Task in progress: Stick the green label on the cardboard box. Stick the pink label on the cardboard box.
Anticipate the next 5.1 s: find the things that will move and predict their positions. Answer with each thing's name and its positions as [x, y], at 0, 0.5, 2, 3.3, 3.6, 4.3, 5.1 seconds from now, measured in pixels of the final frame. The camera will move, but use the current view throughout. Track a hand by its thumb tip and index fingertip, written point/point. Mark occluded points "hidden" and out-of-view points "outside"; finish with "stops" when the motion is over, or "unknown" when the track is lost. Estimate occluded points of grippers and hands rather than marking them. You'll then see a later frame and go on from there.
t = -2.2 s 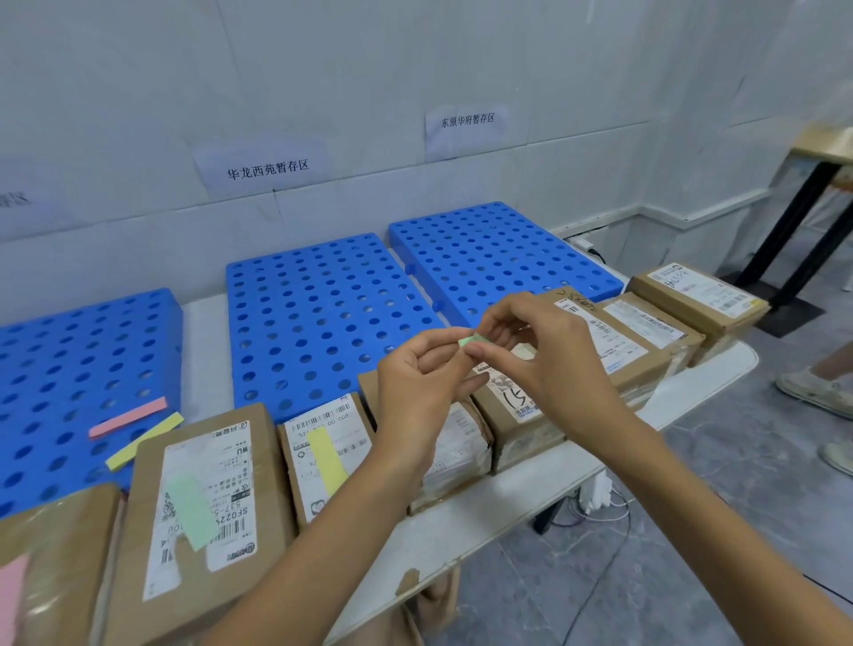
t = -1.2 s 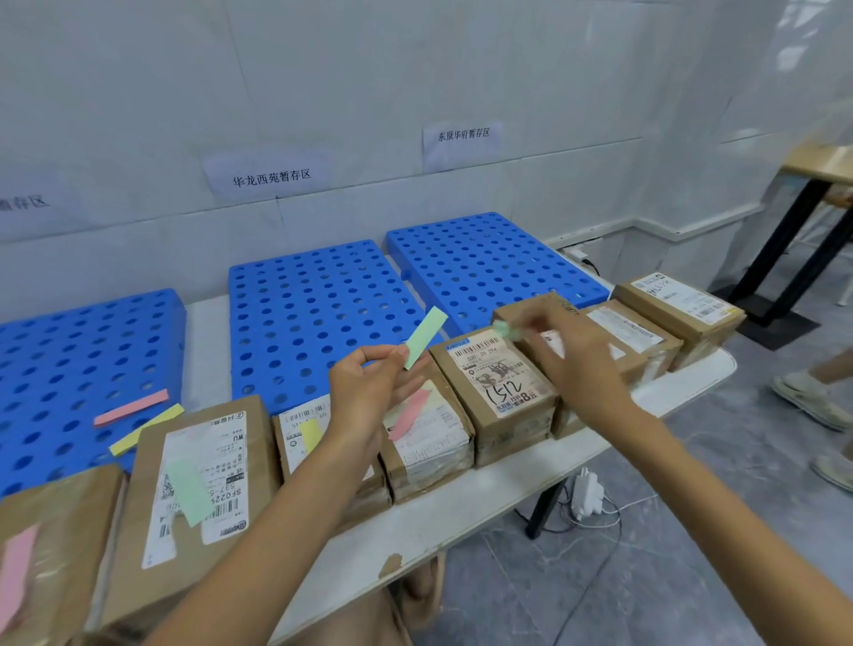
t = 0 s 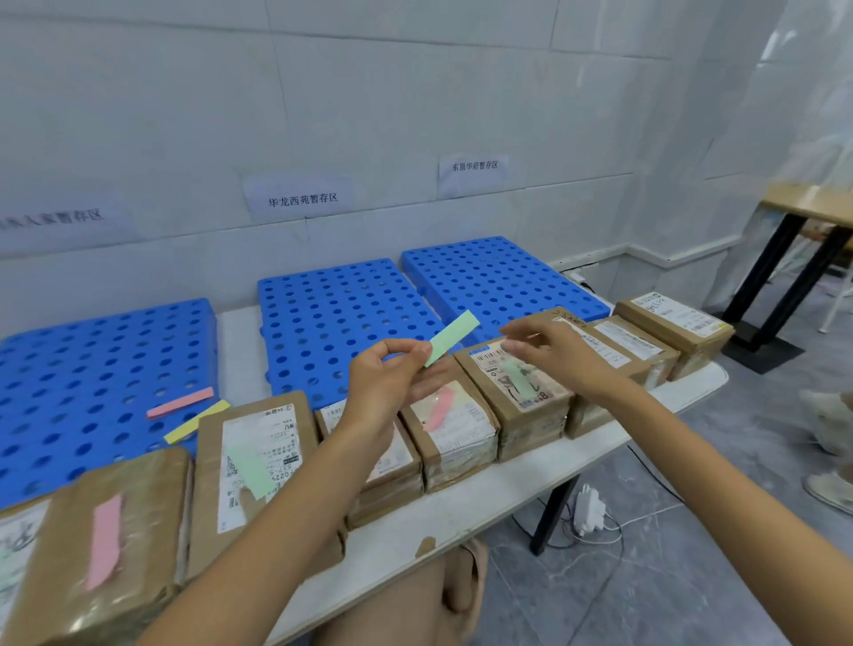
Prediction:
green sticky label pad: [452, 336] [182, 336] [94, 450] stops
pink sticky label pad: [180, 401] [180, 401] [395, 304] [556, 323] [540, 317] [545, 311] [576, 320]
left hand: [428, 346]/[424, 348] [180, 347]/[179, 342] [407, 315]/[403, 293] [566, 330]/[570, 318] [559, 327]/[561, 314] [563, 328]/[568, 307] [571, 326]/[584, 322]
right hand: [499, 344]/[496, 331] [230, 318]/[232, 318] [423, 303]/[425, 301] [550, 312]/[549, 317] [537, 312]/[538, 316] [551, 316]/[549, 317] [576, 319]/[577, 319]

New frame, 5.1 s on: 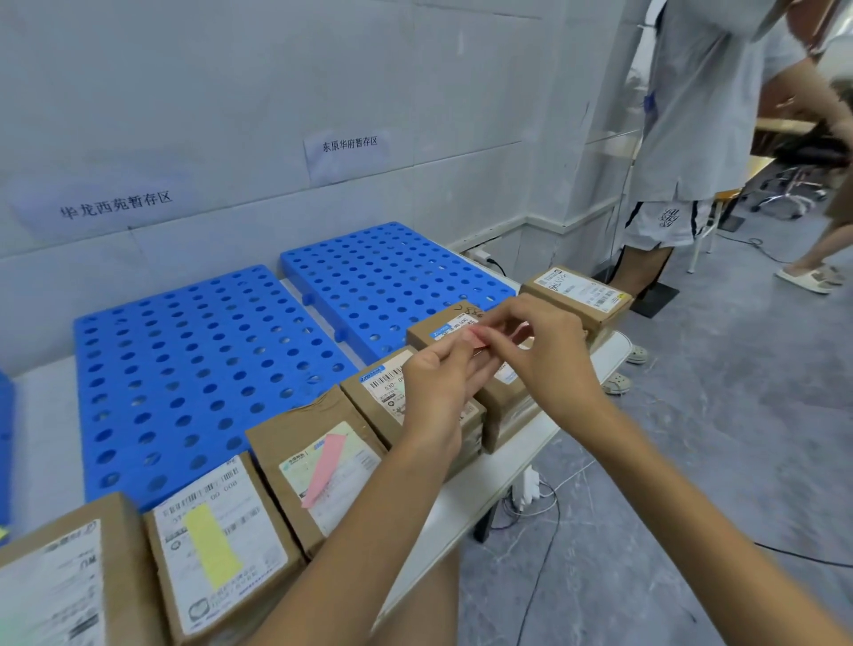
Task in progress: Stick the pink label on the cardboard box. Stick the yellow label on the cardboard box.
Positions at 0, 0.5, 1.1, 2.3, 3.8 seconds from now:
pink sticky label pad: [473, 337] [454, 324] [419, 323] [116, 336] outside
pink label strip: hidden [518, 298] [479, 344] [474, 367] [474, 367]
yellow sticky label pad: outside outside outside outside [282, 299]
left hand: [472, 337]/[486, 329] [425, 332]/[440, 327] [389, 331]/[403, 325] outside [246, 311]/[245, 296]
right hand: [477, 330]/[477, 329] [543, 288]/[535, 282] [469, 365]/[469, 360] [53, 373]/[59, 379] [293, 314]/[299, 315]

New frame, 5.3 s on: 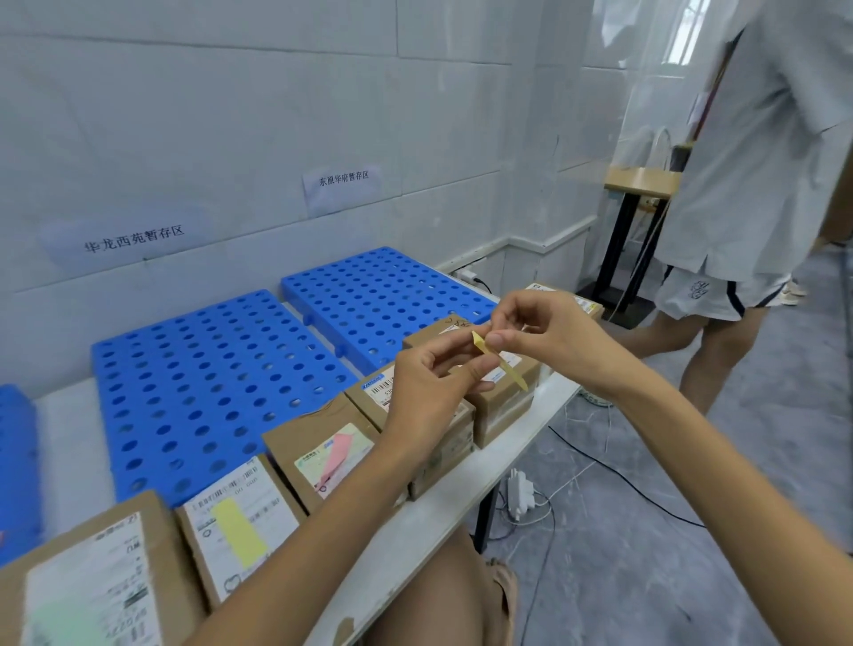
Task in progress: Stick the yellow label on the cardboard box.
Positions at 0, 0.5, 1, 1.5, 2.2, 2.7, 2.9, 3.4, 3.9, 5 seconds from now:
yellow sticky label pad: [497, 358] [497, 361] [501, 364] [503, 367] [497, 371] [478, 352] [481, 351] [486, 358] [500, 391] [484, 391]
left hand: [500, 356]/[499, 323] [501, 360]/[499, 326] [505, 367]/[500, 332] [504, 369]/[502, 332] [498, 376]/[496, 341] [490, 360]/[499, 343] [488, 359]/[504, 344] [476, 361]/[496, 350] [473, 363]/[481, 370] [462, 357]/[474, 363]
right hand: [482, 339]/[494, 339] [481, 343]/[490, 342] [484, 347]/[492, 346] [491, 356]/[494, 355] [488, 359]/[492, 366] [489, 363]/[486, 363] [491, 358]/[492, 363] [485, 368]/[496, 361] [477, 375]/[491, 371] [466, 375]/[485, 374]

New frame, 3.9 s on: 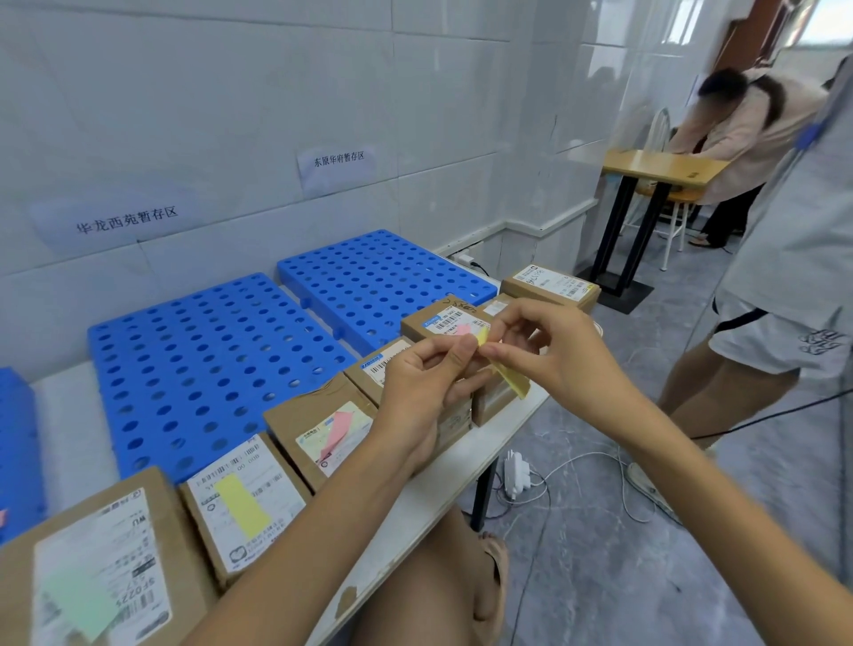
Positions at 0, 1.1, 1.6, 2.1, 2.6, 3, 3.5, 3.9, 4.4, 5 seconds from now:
yellow sticky label pad: [498, 364] [483, 364] [480, 358] [481, 352] [487, 348] [490, 332] [495, 256] [471, 257] [485, 277] [482, 283]
yellow label strip: hidden hidden hidden hidden hidden hidden [559, 241] [511, 284] [510, 309] [511, 317]
left hand: [472, 338]/[480, 345] [461, 332]/[473, 338] [465, 333]/[469, 340] [467, 336]/[470, 340] [473, 332]/[478, 331] [485, 318]/[487, 322] [473, 259]/[481, 260] [453, 259]/[461, 260] [468, 274]/[473, 276] [462, 278]/[466, 280]
right hand: [476, 349]/[490, 345] [465, 349]/[484, 347] [477, 342]/[480, 341] [476, 336]/[484, 338] [482, 328]/[479, 330] [489, 309]/[495, 314] [590, 231]/[582, 235] [525, 285]/[521, 289] [514, 312]/[507, 313] [515, 328]/[501, 313]

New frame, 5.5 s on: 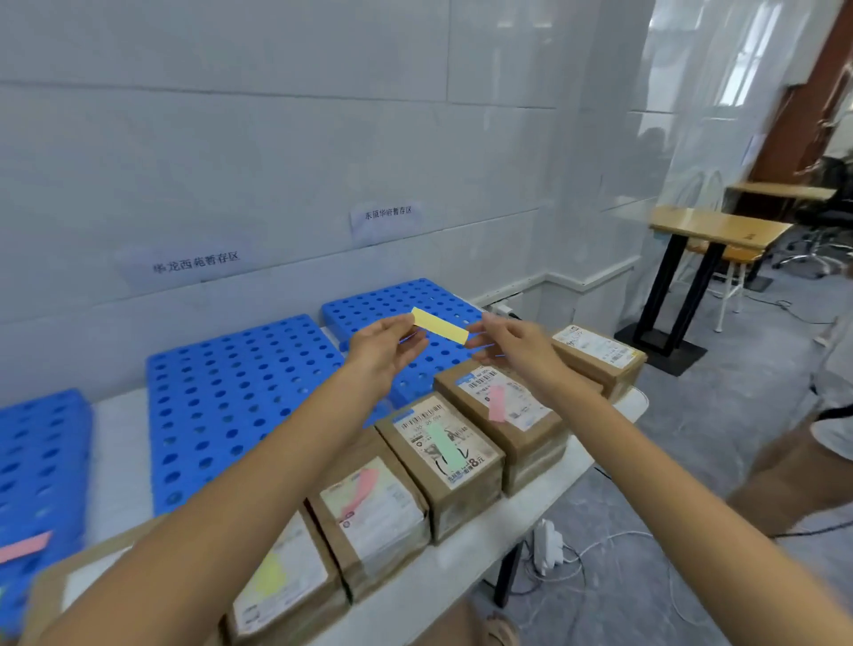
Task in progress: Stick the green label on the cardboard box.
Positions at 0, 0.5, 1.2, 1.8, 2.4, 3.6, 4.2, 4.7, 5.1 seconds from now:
green sticky label pad: hidden outside outside outside outside [112, 426] [399, 376] [463, 390] [485, 393]
pink sticky label pad: [23, 547] [23, 547] [17, 534] [142, 401] [81, 488] [46, 532] stops
yellow sticky label pad: [440, 326] [113, 431] [40, 563] stops
left hand: [411, 321]/[415, 324] [42, 456]/[45, 458] outside [79, 429]/[67, 414] outside/[5, 516] [123, 414]/[96, 413] [395, 375]/[398, 364] [475, 402]/[481, 376] [490, 404]/[500, 382]
right hand: [483, 319]/[468, 332] [149, 423]/[145, 422] [49, 527]/[68, 523] [110, 426]/[114, 397] [99, 485]/[86, 475] [168, 410]/[178, 400] [421, 377]/[426, 368] [469, 404]/[487, 394] [494, 403]/[506, 394]

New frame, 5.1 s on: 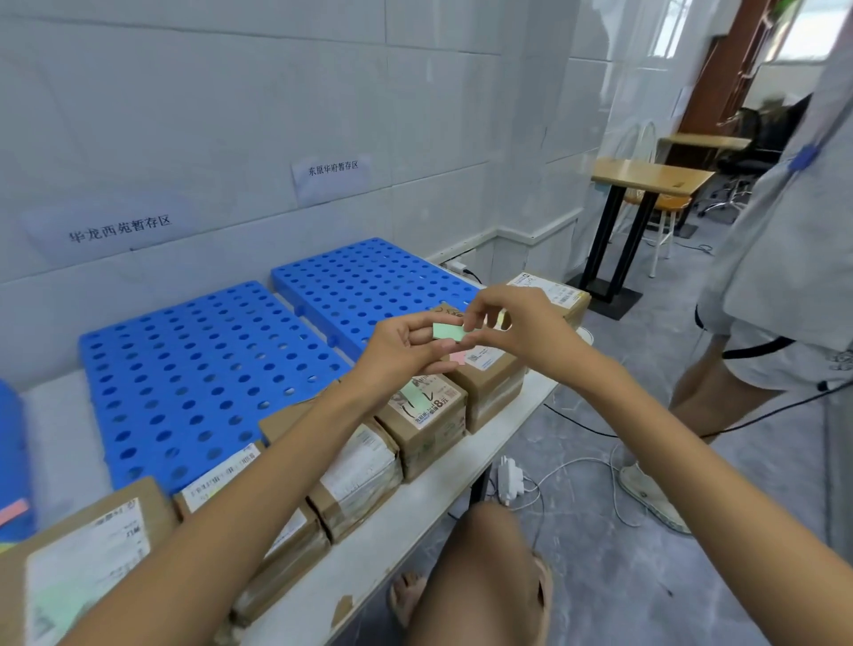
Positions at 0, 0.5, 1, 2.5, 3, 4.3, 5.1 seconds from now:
green sticky label pad: [449, 332] [445, 337] [464, 350] [455, 337] [458, 336] [461, 322] [519, 254]
left hand: [454, 344]/[463, 323] [465, 351]/[468, 329] [469, 359]/[470, 340] [468, 347]/[471, 323] [453, 325]/[471, 319] [450, 315]/[465, 307] [497, 270]/[503, 262]
right hand: [458, 343]/[469, 333] [446, 344]/[455, 336] [460, 342]/[458, 336] [463, 326]/[465, 330] [458, 334]/[471, 336] [476, 297]/[462, 305] [587, 222]/[579, 225]

